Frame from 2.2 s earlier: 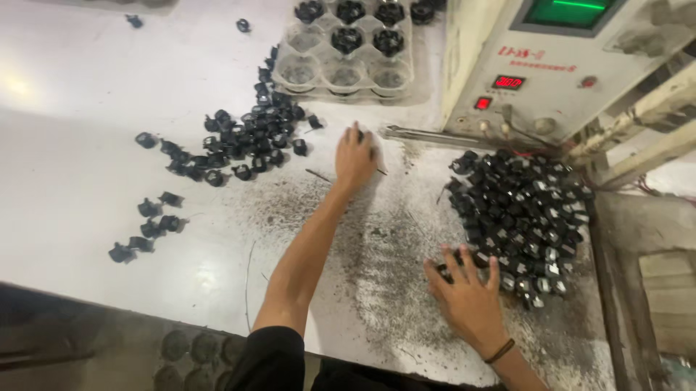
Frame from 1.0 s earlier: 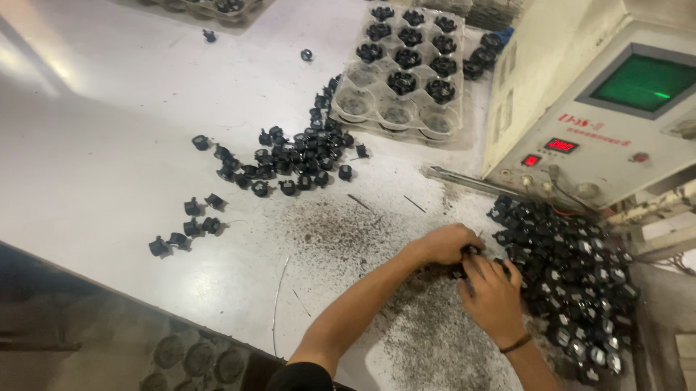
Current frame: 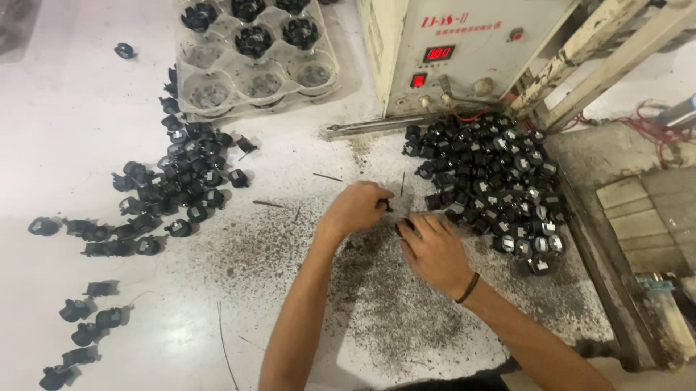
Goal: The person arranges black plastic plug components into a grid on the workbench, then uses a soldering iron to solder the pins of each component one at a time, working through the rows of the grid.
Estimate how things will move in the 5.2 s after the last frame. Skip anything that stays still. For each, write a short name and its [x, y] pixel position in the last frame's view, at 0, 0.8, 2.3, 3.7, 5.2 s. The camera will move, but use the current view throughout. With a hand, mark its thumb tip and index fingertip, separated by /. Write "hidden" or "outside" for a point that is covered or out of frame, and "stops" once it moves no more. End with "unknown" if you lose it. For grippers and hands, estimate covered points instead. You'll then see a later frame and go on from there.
black plastic plug component: [384, 203] [396, 215] [390, 208] [387, 202] [387, 202]
left hand: [382, 205]/[394, 196] [393, 216]/[396, 207] [391, 215]/[404, 190] [393, 251]/[395, 198] [391, 270]/[402, 204]
right hand: [410, 242]/[404, 222] [427, 204]/[429, 190] [405, 228]/[409, 221] [437, 217]/[429, 200] [429, 278]/[429, 279]

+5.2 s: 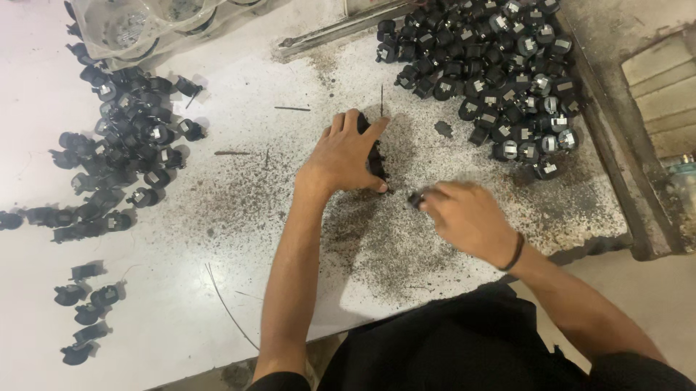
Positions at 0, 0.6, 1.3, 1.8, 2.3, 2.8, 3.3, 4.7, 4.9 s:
black plastic plug component: [415, 199] [385, 199] [387, 197] [391, 203] stops
black plastic plug component: hidden [455, 154] [404, 229] [397, 218] stops
black plastic plug component: hidden hidden hidden [443, 127] [397, 232] [401, 230] hidden [402, 235] [402, 235]
black plastic plug component: hidden hidden hidden hidden hidden [443, 187] [409, 252] stops
left hand: [382, 198]/[385, 120] [377, 194]/[381, 112] [386, 206]/[384, 202] [390, 216]/[387, 210] [390, 223]/[390, 219] [395, 244]/[400, 233] [396, 239]/[398, 233] [371, 120]/[377, 100] [381, 114]/[390, 99]
right hand: [425, 200]/[425, 200] [458, 163]/[449, 146] [409, 230]/[412, 222] [456, 134]/[454, 124] [401, 236]/[403, 232] [439, 191]/[444, 175] [403, 263]/[417, 258] [421, 125]/[410, 111] [421, 133]/[420, 122]

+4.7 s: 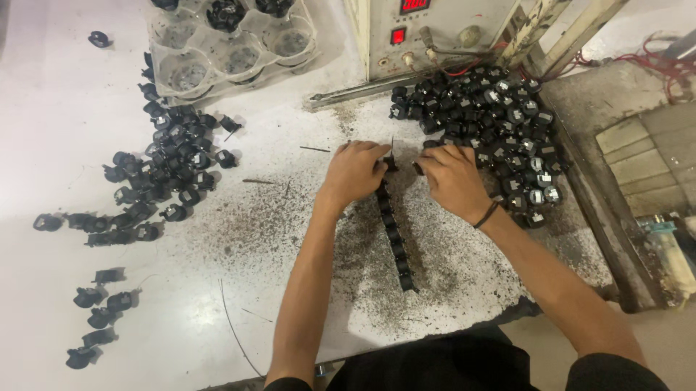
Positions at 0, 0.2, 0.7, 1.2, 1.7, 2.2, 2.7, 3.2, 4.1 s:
black plastic plug component: [419, 167] [412, 169] [396, 173] stops
black plastic plug component: hidden [424, 147] [422, 146] [420, 198] [414, 194] [407, 190] [400, 185] stops
black plastic plug component: hidden hidden hidden hidden [445, 152] [405, 198] stops
black plastic plug component: hidden hidden hidden hidden hidden hidden [431, 214] [413, 214] [413, 214]
left hand: [381, 167]/[387, 151] [390, 163]/[399, 151] [393, 164]/[403, 151] [396, 179]/[404, 158] [399, 191]/[405, 159] [399, 194]/[405, 163] [405, 212]/[408, 160] [405, 209]/[406, 158] [399, 206]/[397, 158]
right hand: [425, 175]/[415, 162] [424, 182]/[423, 172] [415, 166]/[416, 157] [432, 205]/[427, 195] [448, 160]/[448, 150] [418, 153]/[427, 153] [431, 223]/[437, 214] [431, 123]/[435, 114] [436, 192]/[433, 173]

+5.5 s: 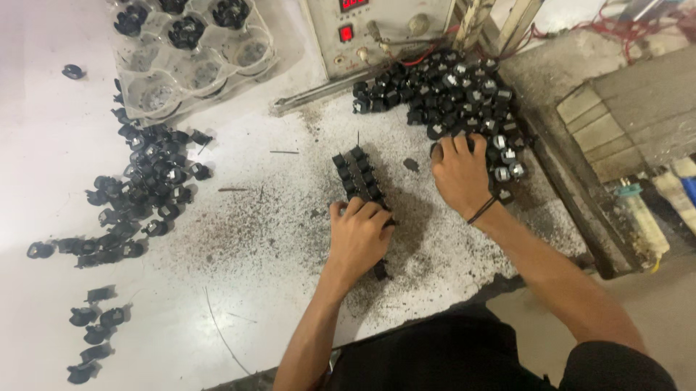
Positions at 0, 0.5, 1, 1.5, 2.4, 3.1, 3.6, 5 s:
black plastic plug component: [437, 150] [403, 240] [395, 230] stops
black plastic plug component: hidden hidden [451, 166] [403, 246] hidden [399, 249] stops
black plastic plug component: hidden hidden hidden hidden [429, 260] [408, 263] stops
black plastic plug component: hidden hidden hidden hidden hidden [437, 182] [372, 143] [387, 151]
left hand: [385, 223]/[384, 216] [383, 223]/[383, 220] [388, 229]/[387, 225] [390, 237]/[392, 232] [398, 253]/[397, 251] [405, 275]/[405, 265] [354, 148]/[354, 133] [390, 160]/[394, 142]
right hand: [443, 157]/[441, 151] [406, 253]/[410, 244] [446, 177]/[442, 170] [404, 249]/[408, 250] [440, 274]/[426, 256] [439, 185]/[442, 181] [410, 124]/[401, 117] [398, 140]/[399, 114]

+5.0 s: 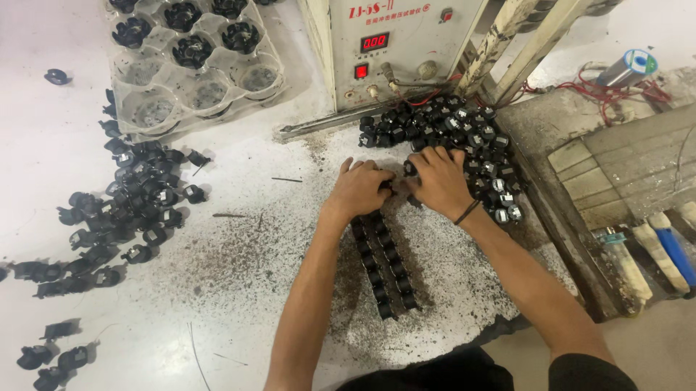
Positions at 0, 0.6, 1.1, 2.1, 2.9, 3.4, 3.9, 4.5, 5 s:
black plastic plug component: [410, 168] hidden hidden [388, 192] stops
black plastic plug component: hidden [415, 197] [407, 219] [393, 208] stops
black plastic plug component: hidden hidden hidden hidden hidden [429, 237] [401, 233] stops
black plastic plug component: hidden hidden hidden hidden hidden hidden hidden [431, 236] [410, 244]
left hand: [389, 193]/[393, 176] [387, 193]/[394, 176] [389, 195]/[395, 176] [387, 210]/[392, 182] [384, 210]/[388, 178] [392, 226]/[389, 170] [392, 225]/[387, 180] [400, 240]/[401, 173] [401, 239]/[401, 175]
right hand: [401, 176]/[404, 150] [413, 194]/[413, 177] [408, 221]/[405, 211] [398, 213]/[412, 219] [395, 231]/[403, 225] [427, 243]/[430, 232] [400, 241]/[402, 233] [436, 240]/[433, 240] [461, 207]/[475, 198]

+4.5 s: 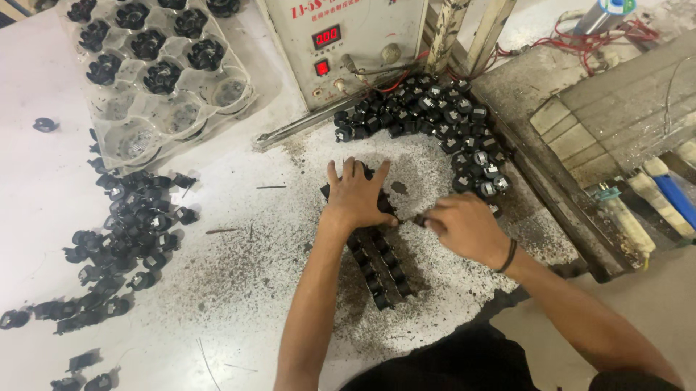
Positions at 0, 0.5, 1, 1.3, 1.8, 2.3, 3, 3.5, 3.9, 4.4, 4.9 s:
black plastic plug component: [420, 219] [400, 232] stops
black plastic plug component: hidden hidden [437, 221] [411, 240] hidden hidden [408, 246] stops
black plastic plug component: hidden hidden hidden hidden [436, 238] [414, 258] hidden hidden [416, 262] stops
black plastic plug component: hidden hidden hidden hidden hidden [435, 165] [439, 272] [422, 274] stops
black plastic plug component: hidden hidden hidden hidden hidden hidden [485, 211] [486, 210] [383, 165] [375, 161] [386, 166]
black plastic plug component: hidden hidden hidden hidden hidden hidden hidden hidden hidden [401, 131] [395, 180]
left hand: [394, 227]/[385, 161] [395, 226]/[385, 162] [398, 232]/[397, 227] [396, 230]/[396, 227] [404, 248]/[402, 242] [401, 246]/[401, 244] [409, 261]/[409, 258] [409, 259]/[408, 256] [361, 164]/[359, 152] [365, 164]/[367, 146] [384, 164]/[389, 154]
right hand: [430, 222]/[428, 222] [450, 185]/[463, 174] [439, 227]/[436, 219] [406, 247]/[409, 242] [436, 240]/[440, 236] [420, 180]/[417, 159] [436, 280]/[437, 271] [479, 226]/[477, 212] [373, 162]/[378, 153] [394, 152]/[385, 121] [390, 175]/[397, 175]

